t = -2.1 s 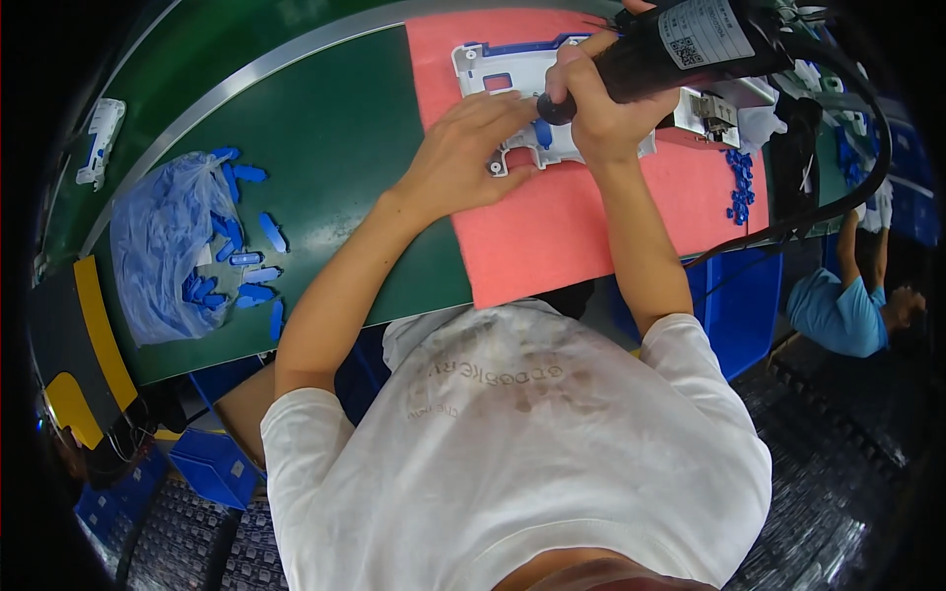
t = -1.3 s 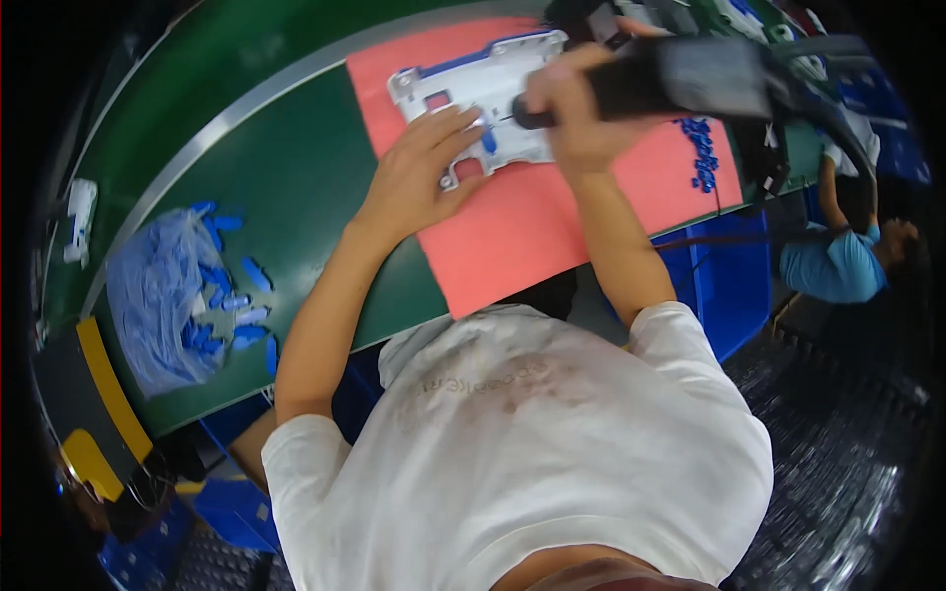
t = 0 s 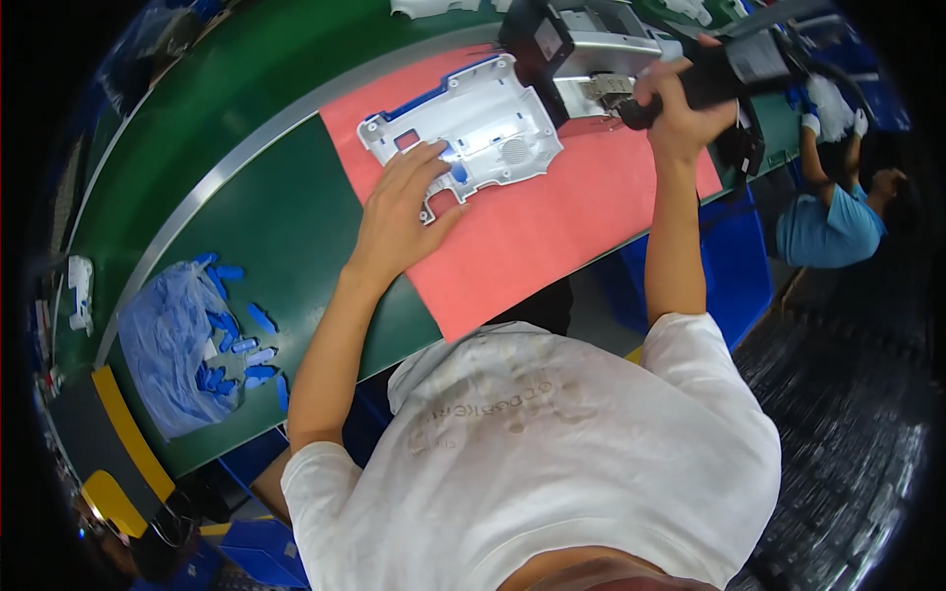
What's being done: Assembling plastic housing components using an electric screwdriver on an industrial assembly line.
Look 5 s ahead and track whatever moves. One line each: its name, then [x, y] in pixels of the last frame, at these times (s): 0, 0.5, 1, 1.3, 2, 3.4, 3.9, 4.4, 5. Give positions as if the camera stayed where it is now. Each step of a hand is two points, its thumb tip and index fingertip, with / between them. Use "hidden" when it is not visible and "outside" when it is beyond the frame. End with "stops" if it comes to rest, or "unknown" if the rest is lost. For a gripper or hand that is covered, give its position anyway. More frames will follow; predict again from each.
black electric screwdriver: [721, 74] [525, 88] [538, 134] [539, 161] [696, 84] [668, 59] [618, 42] stops
white and blue plastic housing: [463, 136] [423, 147] [424, 149] [425, 149] [401, 141] [123, 213] stops
white and blue plastic housing: hidden hidden hidden hidden outside outside outside [443, 177] [440, 191]
left hand: [457, 204]/[445, 160] [465, 205]/[467, 167] [462, 206]/[463, 173] [465, 205]/[459, 176] [308, 176]/[336, 169] [292, 49]/[239, 38] [272, 12]/outside [391, 209]/[370, 183] [277, 306]/[266, 298]
right hand: [653, 67]/[690, 35] [469, 113]/[497, 46] [462, 142]/[487, 115] [468, 154]/[500, 118] [618, 78]/[641, 64] [661, 48]/[666, 37] [658, 138]/[664, 124] [638, 116]/[647, 106] [636, 143]/[636, 131]

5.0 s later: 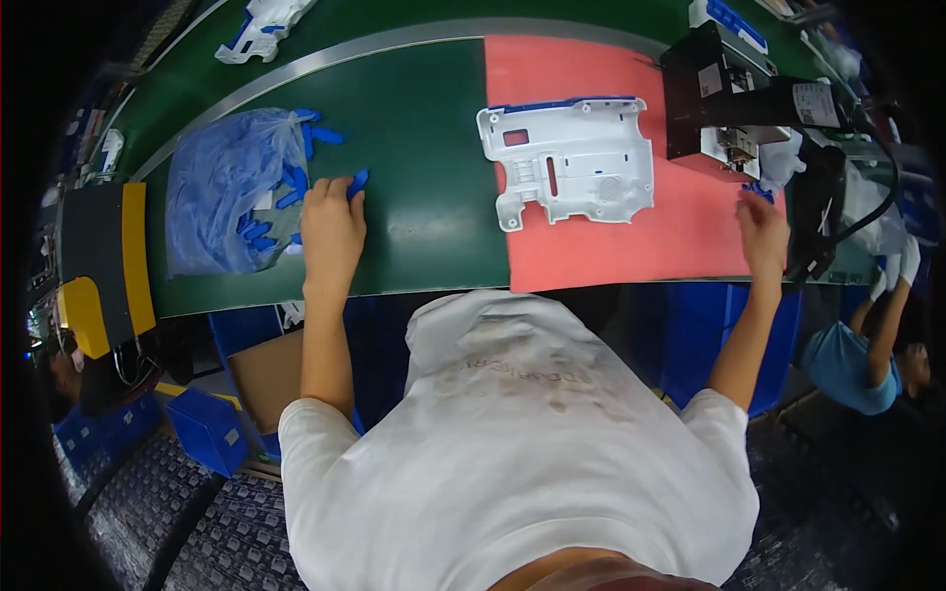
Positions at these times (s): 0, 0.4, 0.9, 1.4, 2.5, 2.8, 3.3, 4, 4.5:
black electric screwdriver: [776, 106] [776, 106] [776, 106] [776, 106] [836, 188] [817, 165] [827, 174] [797, 216] [788, 205]
white and blue plastic housing: [566, 160] [566, 160] [566, 160] [567, 155] [599, 199] [644, 234] [683, 224] [675, 214] [675, 213]
long blue plastic insert: [356, 183] [429, 194] [546, 151] [553, 177] [582, 222] [631, 245] [672, 231] stops
small blue plastic button: hidden [563, 158] [556, 185] hidden hidden hidden hidden hidden hidden
left hand: [355, 195]/[347, 183] [432, 201]/[427, 190] [544, 175]/[538, 160] [536, 233]/[553, 190] [560, 262]/[584, 235] [593, 277]/[627, 257] [639, 258]/[671, 241] [647, 256]/[664, 236] [646, 253]/[666, 236]
right hand: [733, 202]/[736, 192] [571, 165]/[566, 155] [560, 158]/[549, 136] [555, 171]/[553, 150] [811, 149]/[850, 153] [790, 132]/[827, 128] [796, 136]/[828, 129] [746, 185]/[786, 172] [731, 178]/[774, 160]

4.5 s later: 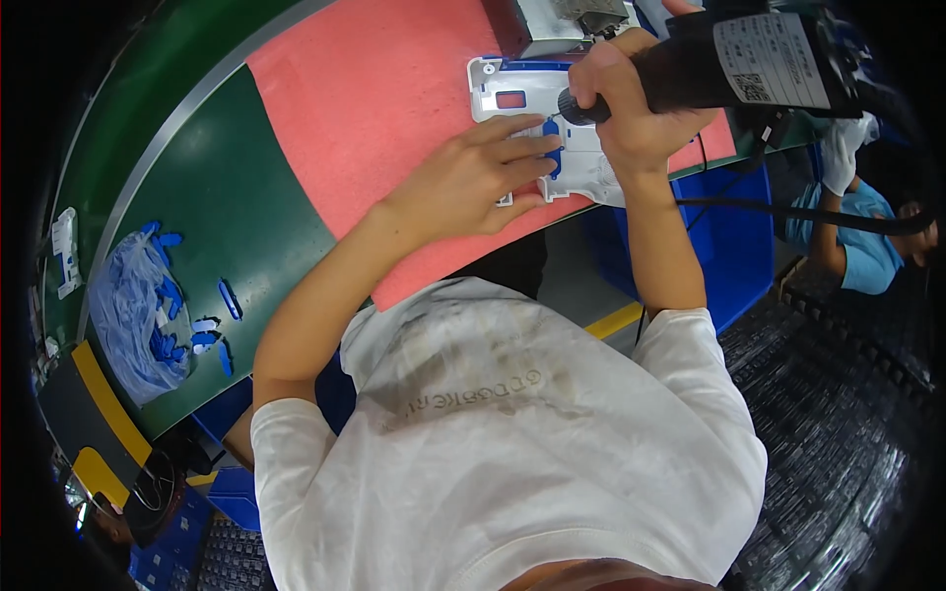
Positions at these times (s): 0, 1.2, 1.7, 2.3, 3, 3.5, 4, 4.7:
black electric screwdriver: [709, 69] [832, 107] [803, 93] [737, 150] hidden [781, 20] [747, 20] [755, 148]
white and blue plastic housing: [556, 129] [577, 134] [579, 135] [564, 132] [579, 136] [570, 140] [572, 141] [561, 138]
right hand: [593, 57]/[654, 4] [750, 30]/[805, 26] [735, 21]/[799, 12] [627, 111]/[707, 51] unknown

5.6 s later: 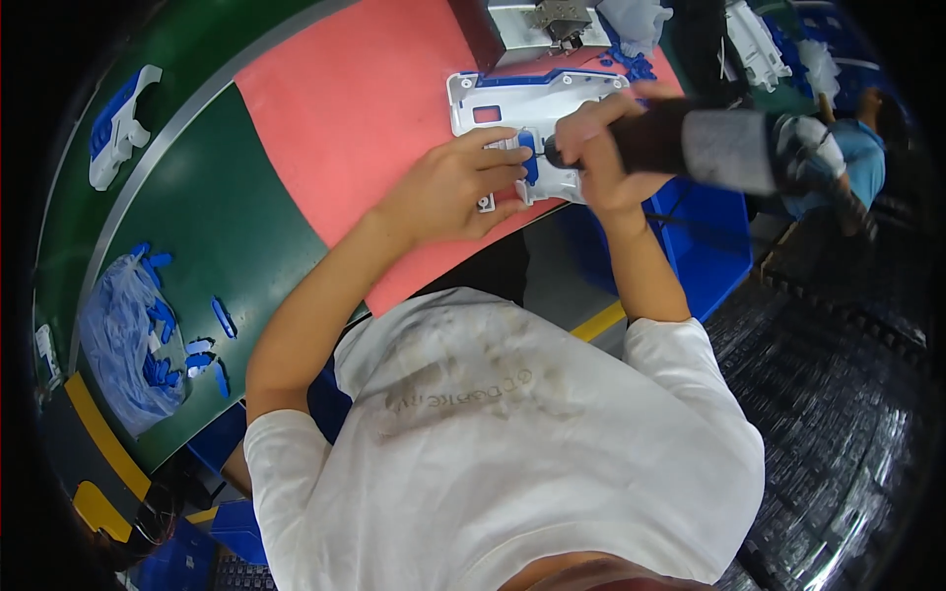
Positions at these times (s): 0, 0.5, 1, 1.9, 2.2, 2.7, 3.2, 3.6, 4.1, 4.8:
black electric screwdriver: [683, 145] [687, 4] [678, 85] [655, 76] [657, 89] [667, 100] [682, 8] [697, 85] [698, 106] [678, 206]
white and blue plastic housing: [538, 136] [541, 133] [536, 130] [536, 131] [538, 134] [534, 127] [542, 134] [535, 118] [541, 115] [554, 124]
long blue plastic insert: [528, 157] [526, 152] [533, 152] [534, 154] [532, 159] [526, 152] [528, 153] [533, 137] [537, 136] [538, 145]
left hand: [510, 204]/[520, 174] [516, 197]/[522, 167] [524, 191]/[531, 140] [526, 192]/[525, 149] [524, 196]/[528, 142] [515, 195]/[524, 143] [515, 195]/[532, 142] [517, 183]/[533, 136] [519, 183]/[532, 141] [517, 193]/[534, 155]
right hand: [601, 119]/[640, 94] outside [580, 83]/[626, 38] [560, 75]/[615, 31] [558, 95]/[598, 50] [574, 85]/[630, 48] outside [611, 76]/[653, 27] [582, 106]/[641, 46] [566, 168]/[599, 143]

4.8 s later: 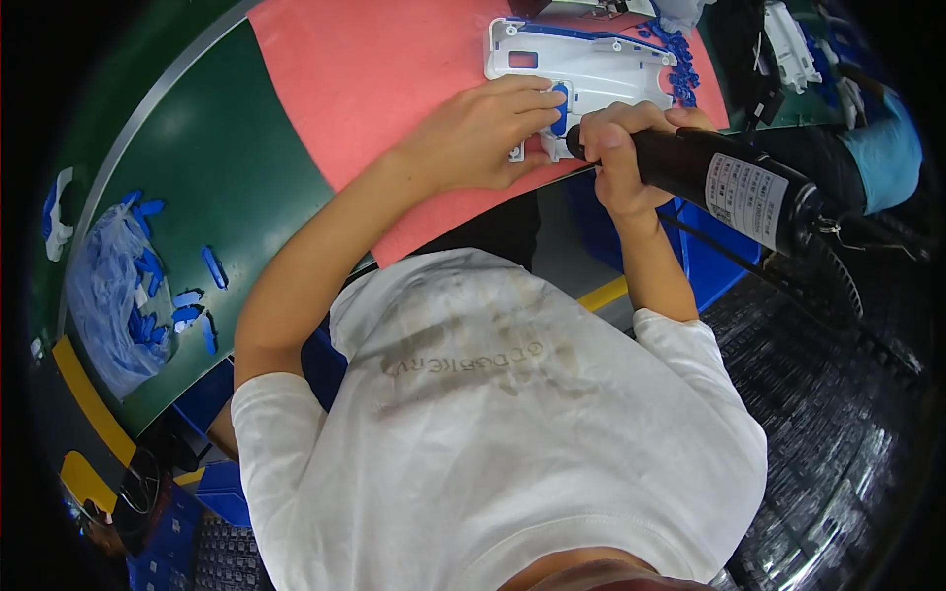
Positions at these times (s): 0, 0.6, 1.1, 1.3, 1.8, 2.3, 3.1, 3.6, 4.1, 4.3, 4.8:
black electric screwdriver: [702, 177] [849, 174] [712, 27] [696, 12] outside stops
white and blue plastic housing: [579, 89] [425, 219] outside outside hidden hidden hidden hidden hidden hidden hidden
white and blue plastic housing: hidden hidden hidden hidden [55, 276] hidden [79, 306] [75, 324] stops
white and blue plastic housing: hidden outside outside outside outside outside hidden outside outside hidden [381, 81]
left hand: [536, 155]/[557, 117] [348, 146]/[383, 139] outside outside unknown
right hand: [595, 128]/[629, 107] [835, 141]/[843, 128] [631, 28]/[686, 19] [611, 49]/[709, 63] [219, 16]/outside [196, 7]/outside unknown

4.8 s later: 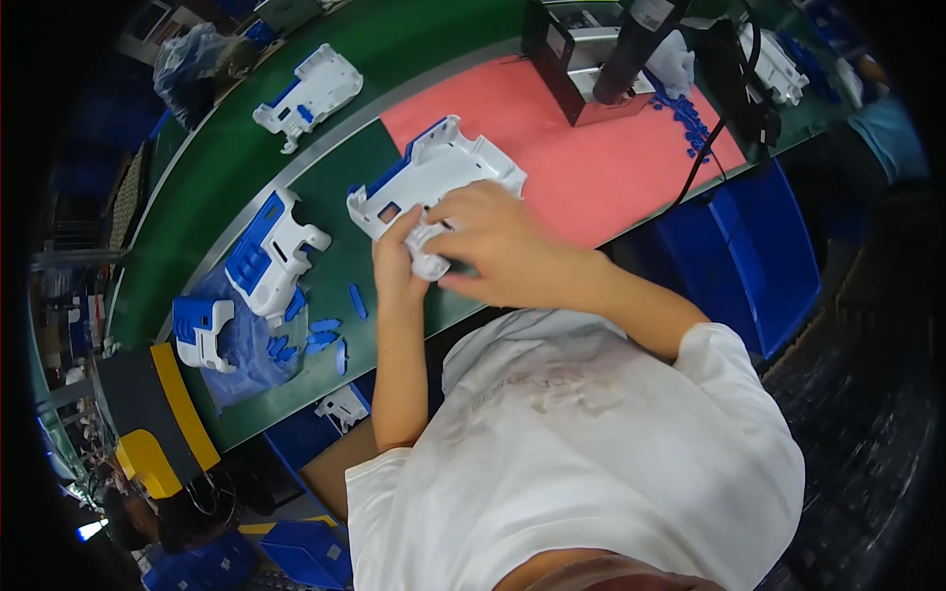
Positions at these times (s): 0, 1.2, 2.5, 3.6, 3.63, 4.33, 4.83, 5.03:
black electric screwdriver: [639, 37] [639, 37] [639, 37] [639, 37] [639, 37] [664, 40] [683, 32] [683, 45]
white and blue plastic housing: [436, 189] [486, 169] [486, 169] [491, 167] [492, 168] [489, 167] [497, 159] [498, 158]
long blue plastic insert: [358, 300] [366, 291] [451, 217] [491, 187] [491, 187] [481, 193] [488, 187] [491, 183]
small blue plastic button: hidden [685, 126] [484, 200] hidden hidden hidden hidden hidden
left hand: [413, 209]/[402, 194] [365, 295]/[358, 286] [446, 225]/[436, 216] [487, 236]/[489, 201] [486, 235]/[489, 200] [489, 234]/[487, 198] [485, 224]/[489, 190] [487, 220]/[490, 188]
right hand: [463, 249]/[450, 225] [686, 125]/[692, 119] [495, 163]/[484, 148] [486, 186]/[487, 171] [486, 185]/[486, 171] [615, 36]/[646, 25] [635, 28]/[663, 0] [635, 42]/[671, 7]

